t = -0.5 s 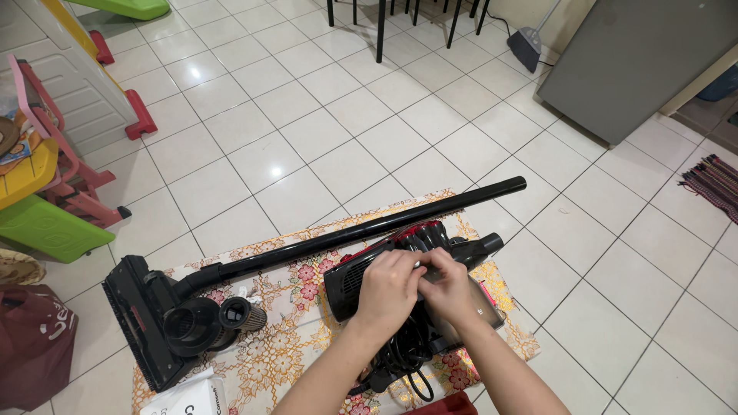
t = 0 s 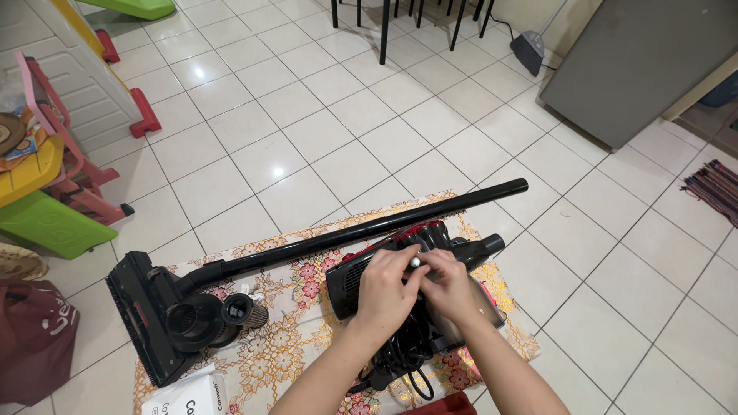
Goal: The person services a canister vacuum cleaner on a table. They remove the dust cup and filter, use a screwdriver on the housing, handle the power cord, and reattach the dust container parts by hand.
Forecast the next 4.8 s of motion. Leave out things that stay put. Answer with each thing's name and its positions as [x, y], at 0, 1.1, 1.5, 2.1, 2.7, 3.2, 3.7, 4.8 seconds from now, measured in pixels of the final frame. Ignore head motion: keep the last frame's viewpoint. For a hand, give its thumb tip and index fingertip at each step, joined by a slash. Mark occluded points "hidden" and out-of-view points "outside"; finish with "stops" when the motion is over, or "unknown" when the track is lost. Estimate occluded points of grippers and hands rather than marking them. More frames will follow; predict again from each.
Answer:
left hand: [425, 269]/[418, 249] [424, 261]/[422, 254] [425, 259]/[419, 244] [422, 266]/[420, 251] [427, 263]/[415, 251] [420, 270]/[422, 254] [436, 243]/[440, 244] [444, 238]/[441, 254]

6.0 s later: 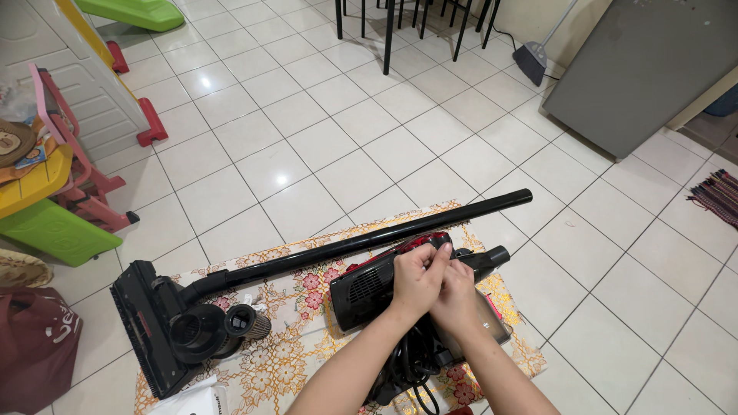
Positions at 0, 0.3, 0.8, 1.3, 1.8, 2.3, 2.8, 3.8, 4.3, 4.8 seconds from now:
left hand: [448, 246]/[440, 269] [453, 255]/[441, 274] [443, 251]/[440, 263] [449, 250]/[443, 261] [442, 263]/[445, 258] [449, 256]/[449, 269] [449, 258]/[446, 270] [412, 281]/[427, 262] [415, 280]/[426, 264] [413, 287]/[427, 272]

